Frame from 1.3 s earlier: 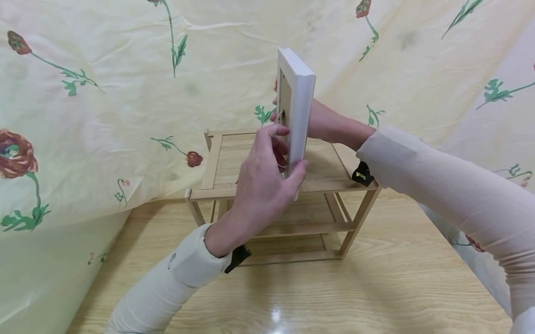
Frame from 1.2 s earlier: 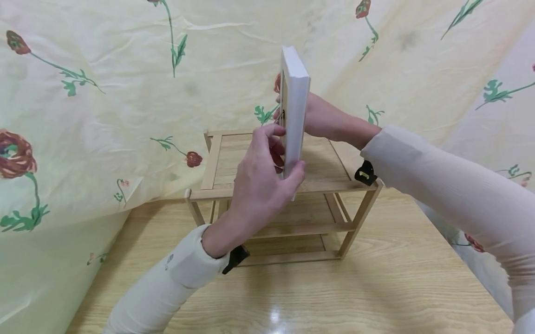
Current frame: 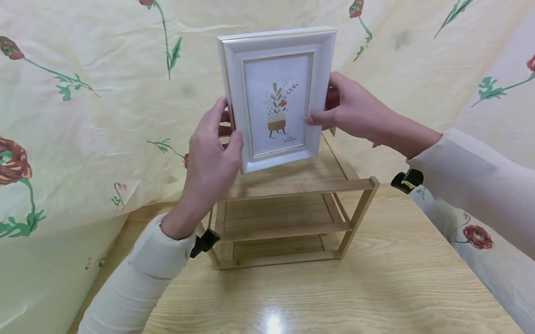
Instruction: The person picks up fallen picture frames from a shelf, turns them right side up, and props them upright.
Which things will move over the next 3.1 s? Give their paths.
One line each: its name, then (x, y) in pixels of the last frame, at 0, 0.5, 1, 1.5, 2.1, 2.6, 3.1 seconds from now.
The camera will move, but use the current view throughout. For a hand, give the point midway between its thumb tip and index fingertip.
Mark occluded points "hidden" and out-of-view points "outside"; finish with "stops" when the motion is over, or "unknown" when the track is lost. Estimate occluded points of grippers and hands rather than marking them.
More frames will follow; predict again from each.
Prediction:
white picture frame with plant print: (278, 102) (280, 105) (280, 115) stops
left hand: (247, 113) (246, 114) (248, 125) stops
right hand: (317, 106) (320, 114) (317, 122) (318, 124) (316, 123) stops

